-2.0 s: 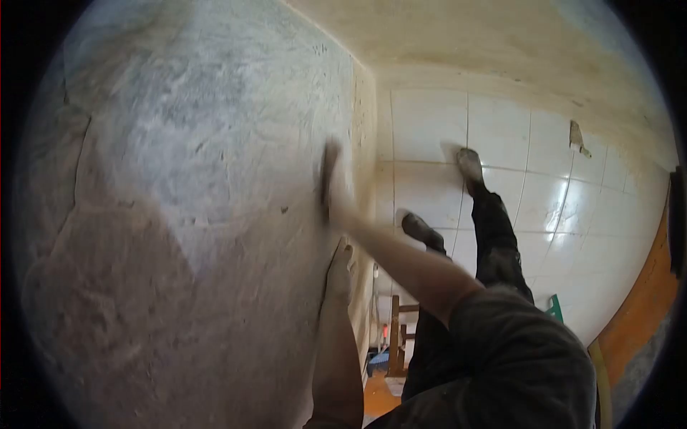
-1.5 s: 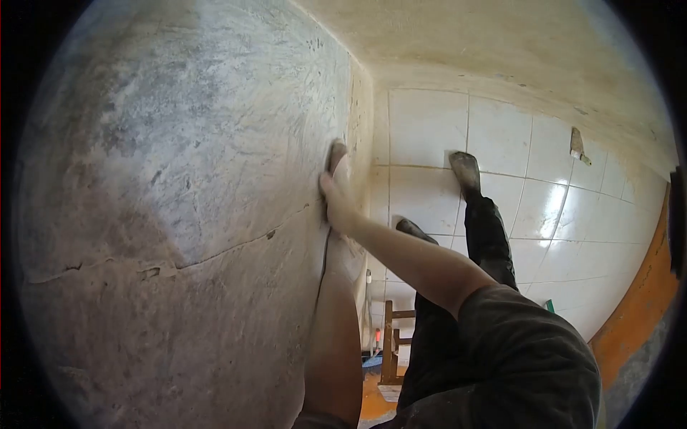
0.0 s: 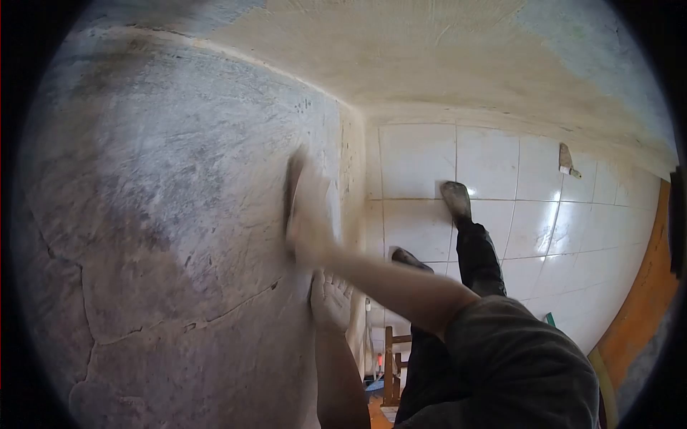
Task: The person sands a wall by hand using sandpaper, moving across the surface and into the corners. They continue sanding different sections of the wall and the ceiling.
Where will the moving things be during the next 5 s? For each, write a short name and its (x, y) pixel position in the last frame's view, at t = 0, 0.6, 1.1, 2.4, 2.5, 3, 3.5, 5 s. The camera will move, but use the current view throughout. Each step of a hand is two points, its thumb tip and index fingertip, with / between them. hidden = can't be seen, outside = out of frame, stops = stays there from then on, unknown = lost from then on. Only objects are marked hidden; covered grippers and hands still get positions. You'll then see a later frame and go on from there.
sandpaper sheet: (297, 191) (325, 175) (316, 137) (306, 230) (328, 184) (326, 166) (291, 224) (257, 332)
left hand: (313, 273)/(333, 260) (317, 275)/(333, 260) (313, 270)/(331, 253) (316, 275)/(321, 280) (315, 292)/(332, 262) (319, 298)/(334, 267) (322, 300)/(335, 274) (330, 330)/(339, 311)
right hand: (277, 209)/(299, 167) (312, 164)/(331, 149) (301, 138)/(326, 118) (300, 230)/(313, 197) (314, 186)/(320, 174) (299, 224)/(310, 192) (300, 211)/(313, 181) (262, 310)/(253, 262)

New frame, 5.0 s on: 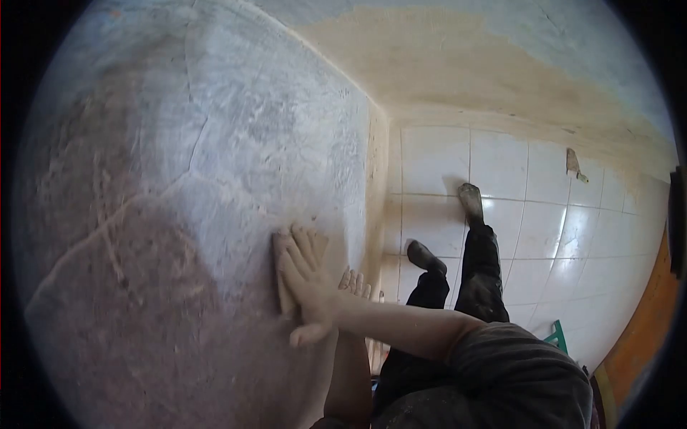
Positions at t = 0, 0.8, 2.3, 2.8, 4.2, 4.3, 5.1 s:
sandpaper sheet: (292, 266) (332, 256) (360, 254) (333, 292) (352, 209) (317, 296) (323, 277)
left hand: (350, 297)/(360, 279) (345, 307)/(349, 294) (352, 320)/(356, 302) (347, 323)/(346, 316) (337, 322)/(349, 302) (343, 318)/(353, 302) (334, 325)/(350, 307)
right hand: (301, 245)/(299, 202) (327, 259)/(340, 223) (347, 263)/(350, 251) (338, 285)/(345, 259) (324, 233)/(332, 214) (309, 312)/(318, 266) (311, 308)/(324, 266)

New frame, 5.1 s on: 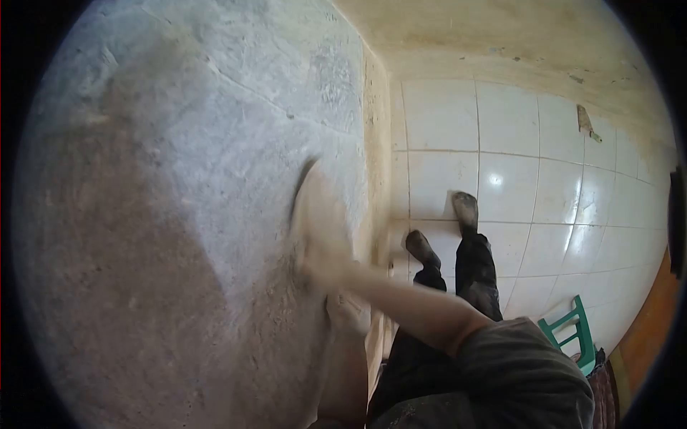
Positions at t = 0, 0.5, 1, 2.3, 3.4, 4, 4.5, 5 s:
sandpaper sheet: (309, 204) (299, 288) (353, 243) (327, 251) (341, 98) (292, 13) (342, 36) (349, 56)
left hand: (330, 280)/(350, 260) (339, 296)/(354, 281) (342, 306)/(358, 295) (338, 296)/(356, 280) (322, 176)/(346, 167) (327, 138)/(351, 136) (329, 142)/(348, 136) (331, 145)/(349, 137)
right hand: (293, 242)/(311, 192) (306, 303)/(306, 262) (342, 257)/(333, 252) (334, 241)/(343, 239) (318, 95)/(336, 90) (295, 34)/(299, 1) (330, 51)/(333, 28) (343, 50)/(333, 50)

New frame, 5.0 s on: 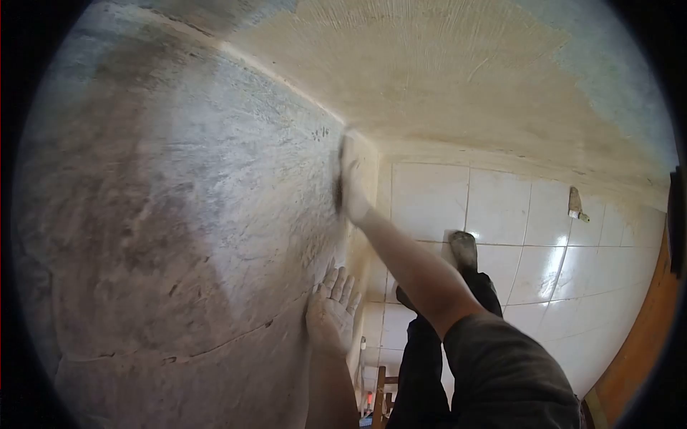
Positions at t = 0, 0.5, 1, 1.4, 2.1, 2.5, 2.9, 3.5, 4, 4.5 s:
sandpaper sheet: (347, 163) (313, 174) (344, 194) (325, 203) hidden hidden hidden hidden outside outside
left hand: (317, 284)/(335, 266) (319, 285)/(335, 269) (317, 294)/(332, 280) (308, 313)/(324, 292) outside/(220, 421) unknown
right hand: (342, 160)/(330, 147) (328, 189)/(324, 156) (323, 211)/(309, 201) (288, 251)/(301, 189) unknown

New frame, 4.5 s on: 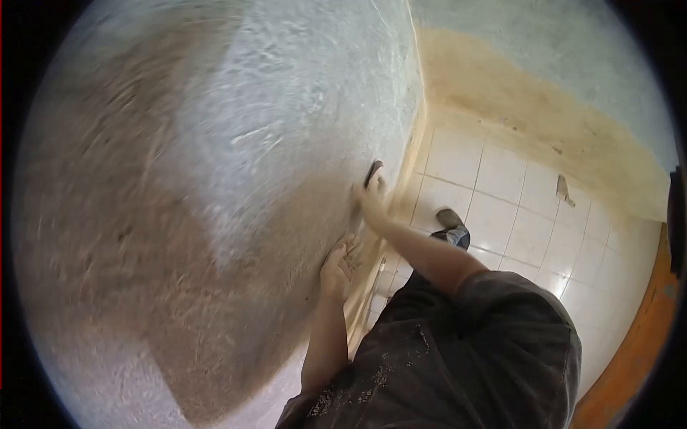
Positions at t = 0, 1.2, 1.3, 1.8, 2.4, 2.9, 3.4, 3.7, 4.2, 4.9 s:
sandpaper sheet: (375, 178) (395, 174) (401, 162) (394, 157) (408, 131) (390, 147) (367, 228) (362, 216) (368, 227) (370, 178)
left hand: (340, 245)/(351, 235) (379, 209)/(382, 211) (379, 210)/(382, 212) (380, 208)/(384, 210) (378, 207)/(381, 207) (370, 226)/(373, 228) (355, 261)/(361, 259) (352, 266)/(359, 265) (352, 266)/(358, 264) (358, 243)/(367, 241)
right hand: (343, 187)/(366, 160) (397, 165)/(394, 167) (402, 159)/(394, 164) (400, 148)/(401, 145) (397, 137)/(407, 135) (381, 154)/(396, 141) (361, 230)/(375, 213) (359, 223)/(371, 200) (360, 223)/(375, 205) (362, 182)/(379, 157)

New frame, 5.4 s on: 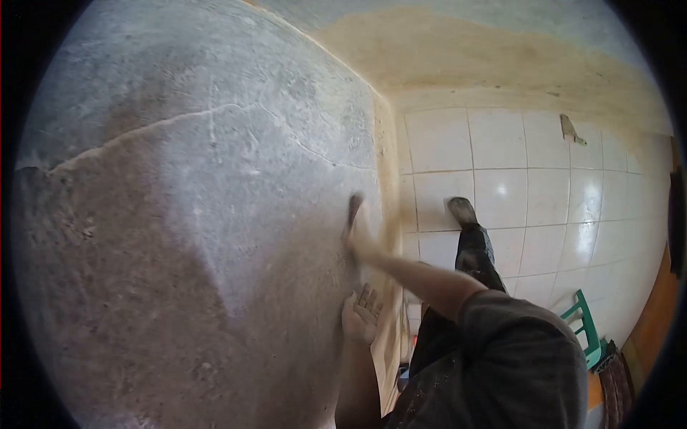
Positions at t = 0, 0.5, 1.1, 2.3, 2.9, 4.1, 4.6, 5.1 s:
sandpaper sheet: (355, 216) (200, 102) hidden hidden hidden hidden hidden hidden
left hand: (351, 294)/(361, 284) (309, 324)/(322, 289) outside/(232, 368) unknown
right hand: (339, 210)/(353, 180) (174, 224)/(175, 120) unknown

